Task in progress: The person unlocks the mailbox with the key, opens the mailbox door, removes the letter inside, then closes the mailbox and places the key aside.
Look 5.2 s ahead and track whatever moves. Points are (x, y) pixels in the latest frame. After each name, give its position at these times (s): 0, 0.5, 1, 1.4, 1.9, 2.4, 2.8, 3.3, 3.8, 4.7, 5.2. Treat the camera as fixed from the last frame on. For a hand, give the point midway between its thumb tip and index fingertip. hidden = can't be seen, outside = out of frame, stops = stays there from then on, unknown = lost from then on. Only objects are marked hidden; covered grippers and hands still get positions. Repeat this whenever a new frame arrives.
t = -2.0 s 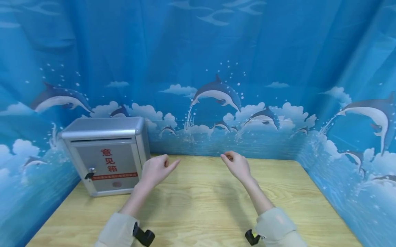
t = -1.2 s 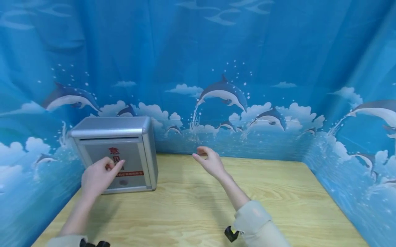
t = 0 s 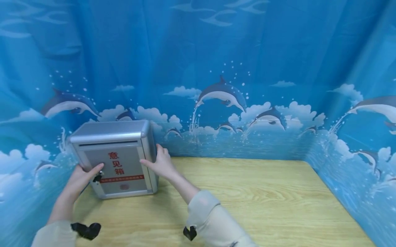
silver metal mailbox: (116, 161) (116, 160) (115, 161) (115, 161) (116, 156) (121, 145) (127, 137) (141, 129) (162, 125) (199, 129) (212, 137)
black-headed keys: (98, 178) (97, 178) (98, 178) (98, 178) (99, 175) (102, 163) (109, 156) (124, 149) (143, 144) (179, 146) (191, 152)
left hand: (95, 159) (93, 160) (93, 159) (93, 159) (93, 157) (97, 144) (103, 136) (118, 129) (139, 124) (176, 127) (188, 133)
right hand: (148, 151) (145, 153) (146, 153) (146, 153) (147, 149) (154, 137) (161, 128) (175, 122) (193, 118) (227, 125) (237, 132)

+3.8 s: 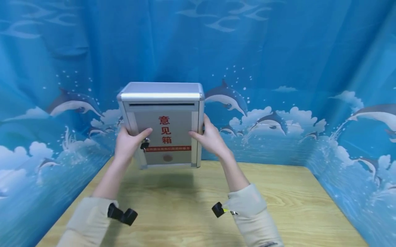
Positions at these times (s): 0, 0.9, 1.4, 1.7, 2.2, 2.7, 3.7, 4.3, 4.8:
silver metal mailbox: (163, 126) (200, 132) (212, 139) (217, 145) (222, 153) (223, 155) stops
black-headed keys: (145, 145) (180, 148) (192, 154) (197, 159) (203, 167) (205, 170) stops
left hand: (141, 125) (178, 129) (189, 135) (194, 141) (200, 147) (201, 151) (201, 153) (191, 150) (189, 135)
right hand: (194, 121) (227, 128) (238, 136) (242, 141) (245, 150) (246, 153) (245, 155) (246, 172) (238, 184)

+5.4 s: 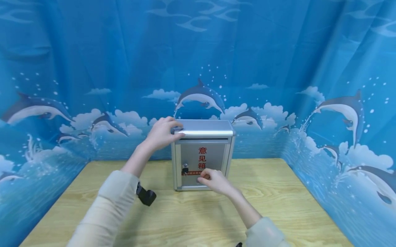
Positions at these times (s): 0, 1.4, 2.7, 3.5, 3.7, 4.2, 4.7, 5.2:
black-headed keys: (185, 169) (184, 170) (184, 169) (186, 173) (188, 177) (196, 187) (207, 197) (217, 201)
right hand: (198, 179) (183, 171) (184, 169) (184, 174) (186, 177) (194, 189) (204, 196) (215, 200)

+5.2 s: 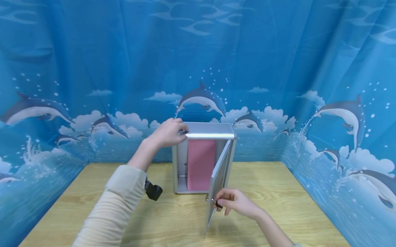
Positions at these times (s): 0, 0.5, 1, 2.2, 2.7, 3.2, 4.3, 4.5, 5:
black-headed keys: (218, 204) (228, 207) (237, 208) hidden hidden hidden hidden hidden hidden
left hand: (188, 135) (187, 135) (188, 135) (187, 135) (187, 135) (187, 135) (206, 158) (202, 158) (195, 158)
right hand: (216, 203) (225, 205) (234, 206) unknown

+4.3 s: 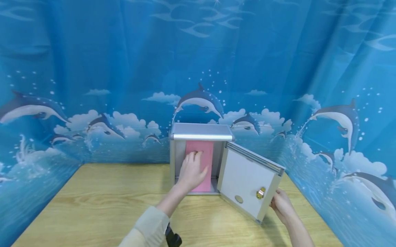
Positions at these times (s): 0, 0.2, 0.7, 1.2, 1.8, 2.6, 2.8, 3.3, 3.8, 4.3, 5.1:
pink envelope: (202, 165) (202, 165) (202, 165) (201, 166) (204, 166) (203, 166) (203, 169) (202, 177) (197, 173) (196, 180) (191, 198)
left hand: (204, 159) (199, 159) (193, 159) (190, 163) (194, 161) (194, 161) (194, 163) (191, 170) (188, 169) (194, 177) (196, 197)

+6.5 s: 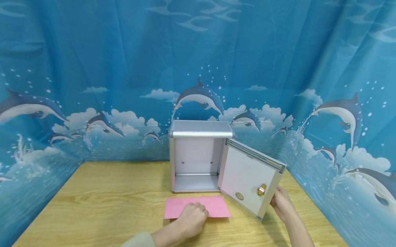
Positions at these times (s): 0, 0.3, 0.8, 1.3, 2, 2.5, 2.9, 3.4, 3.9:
left hand: (201, 218) (201, 221) (200, 228) (201, 230) (203, 221) (183, 187) (167, 159) (166, 134) (178, 129)

